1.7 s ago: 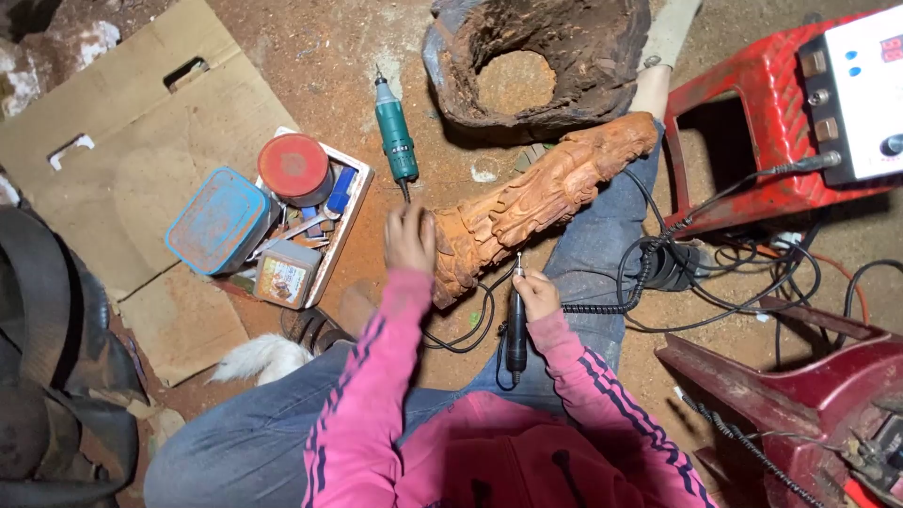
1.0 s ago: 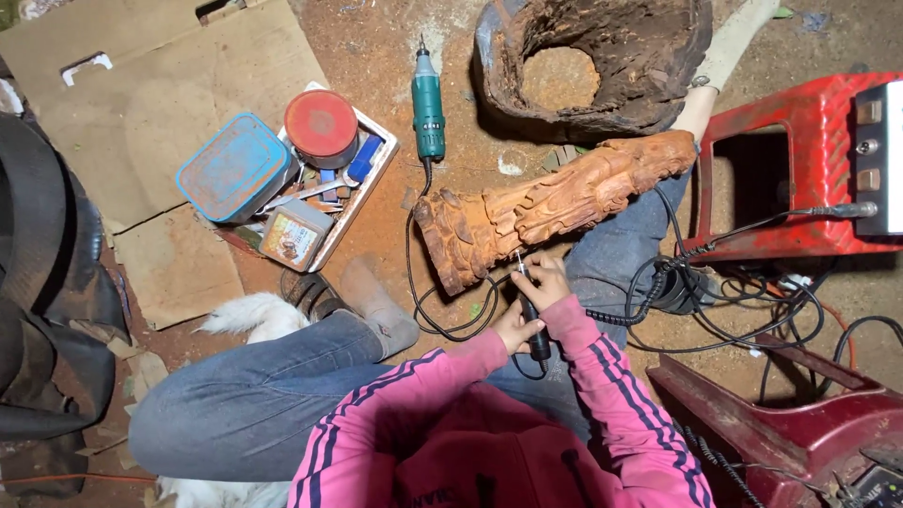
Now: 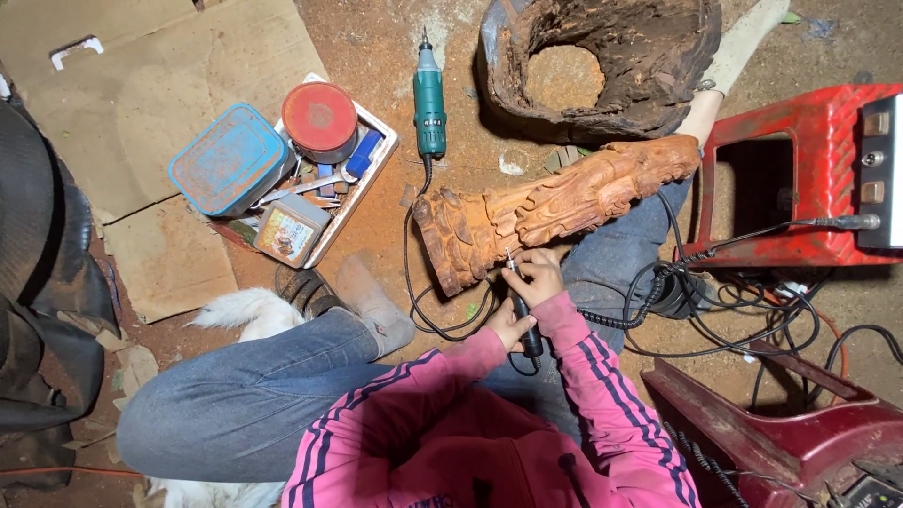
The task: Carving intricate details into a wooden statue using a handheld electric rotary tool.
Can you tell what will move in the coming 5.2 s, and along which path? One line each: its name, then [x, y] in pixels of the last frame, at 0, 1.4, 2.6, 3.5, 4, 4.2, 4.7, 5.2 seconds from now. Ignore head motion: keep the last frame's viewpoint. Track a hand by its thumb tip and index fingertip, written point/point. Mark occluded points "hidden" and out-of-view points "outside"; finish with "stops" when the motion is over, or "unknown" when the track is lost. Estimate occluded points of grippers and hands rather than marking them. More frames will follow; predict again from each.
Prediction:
right hand: [502, 271]/[522, 284] [508, 262]/[520, 281] [506, 266]/[516, 281] [504, 266]/[516, 280] [500, 267]/[513, 281] [508, 262]/[520, 278] [508, 265]/[522, 280] [515, 256]/[527, 276]

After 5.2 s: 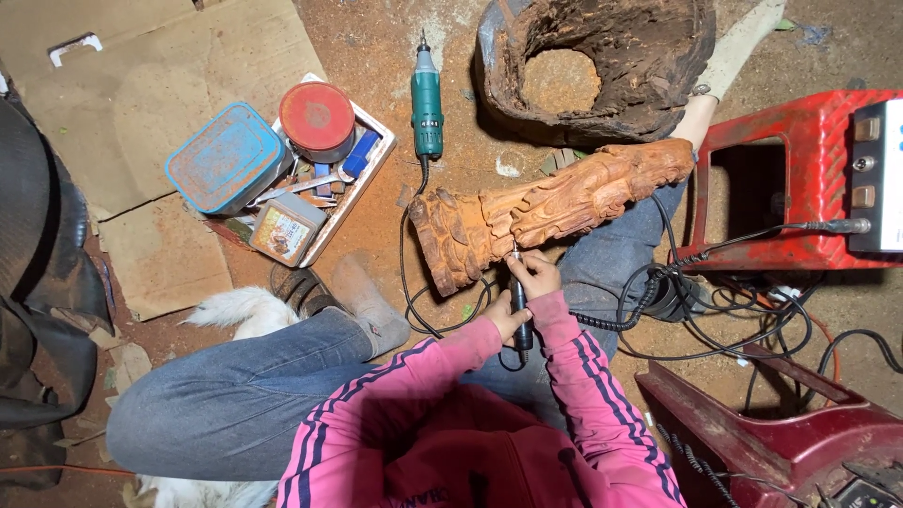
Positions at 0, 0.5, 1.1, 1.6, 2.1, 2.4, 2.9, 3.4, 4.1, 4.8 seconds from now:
right hand: [508, 260]/[520, 280] [507, 257]/[518, 278] [505, 256]/[518, 276] [508, 262]/[521, 279] [510, 262]/[522, 280] [510, 263]/[523, 281] [507, 260]/[520, 279] [509, 258]/[523, 280] [496, 267]/[510, 287] [490, 268]/[509, 287]

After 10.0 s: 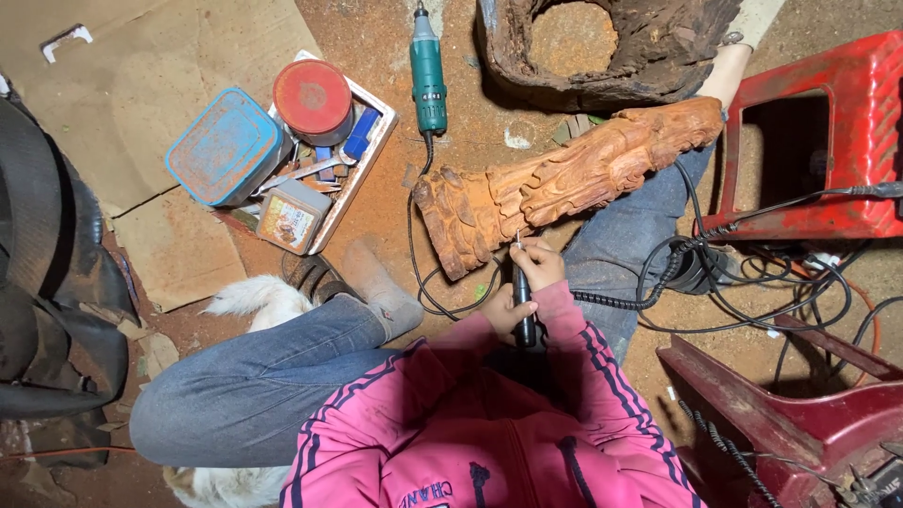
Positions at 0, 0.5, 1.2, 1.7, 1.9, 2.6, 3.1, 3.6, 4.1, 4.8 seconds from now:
black handheld rotary carving tool: [523, 301] [518, 301] [519, 299] [518, 301] [519, 301] [519, 299] [510, 291] stops
left hand: [533, 302]/[523, 295] [528, 304]/[519, 299] [530, 300]/[521, 295] [528, 298]/[519, 293] [528, 298]/[520, 294] [529, 299]/[522, 297] [514, 303]/[509, 277] stops

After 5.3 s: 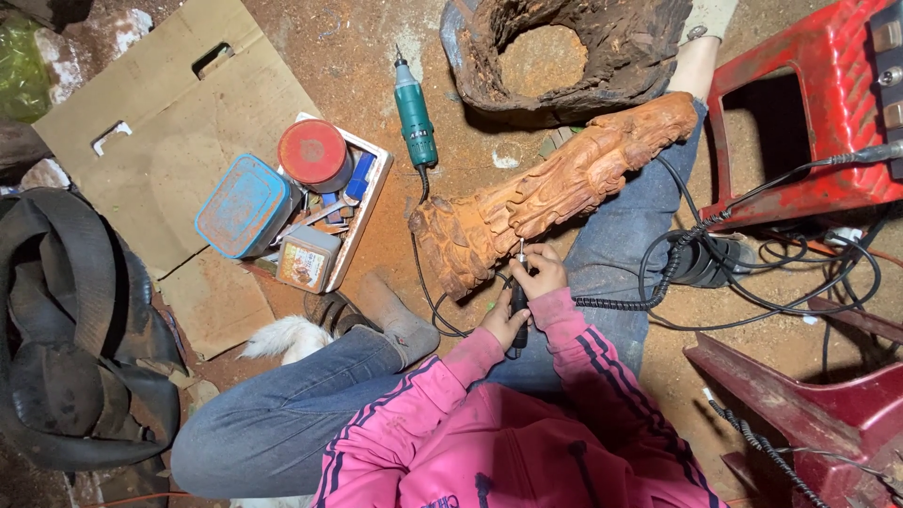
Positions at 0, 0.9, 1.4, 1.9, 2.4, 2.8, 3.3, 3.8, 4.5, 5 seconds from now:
black handheld rotary carving tool: [519, 301] [525, 301] [525, 295] [522, 293] [525, 284] [524, 279] [527, 279] [527, 278] [580, 278] [578, 279]
left hand: [525, 312]/[523, 298] [528, 303]/[527, 294] [533, 302]/[531, 292] [527, 300]/[528, 289] [526, 291]/[527, 285] [525, 288]/[525, 276] [531, 287]/[529, 284] [532, 286]/[530, 286] [588, 294]/[580, 283] [588, 292]/[583, 285]
right hand: [510, 263]/[527, 277] [506, 259]/[523, 271] [504, 254]/[520, 267] [507, 251]/[521, 265] [525, 240]/[537, 262] [526, 235]/[534, 254] [528, 234]/[534, 254] [530, 234]/[537, 255] [566, 228]/[577, 242] [558, 231]/[576, 245]

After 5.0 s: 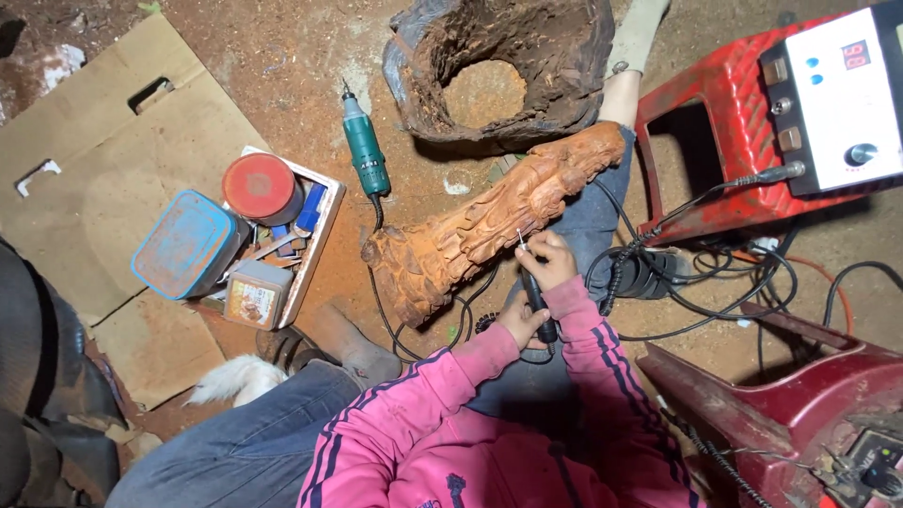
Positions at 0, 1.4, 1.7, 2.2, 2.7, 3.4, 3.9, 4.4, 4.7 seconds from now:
left hand: [548, 310]/[543, 303] [546, 304]/[539, 294] [550, 307]/[543, 296] [544, 308]/[537, 301] [544, 308]/[538, 302] [542, 306]/[537, 299] [541, 303]/[536, 298] [544, 301]/[538, 295] [534, 323]/[525, 312]
right hand: [515, 252]/[533, 265] [518, 245]/[530, 260] [519, 249]/[531, 264] [509, 251]/[524, 265] [508, 253]/[524, 268] [506, 251]/[522, 264] [507, 250]/[522, 262] [509, 245]/[524, 258] [512, 256]/[516, 274]

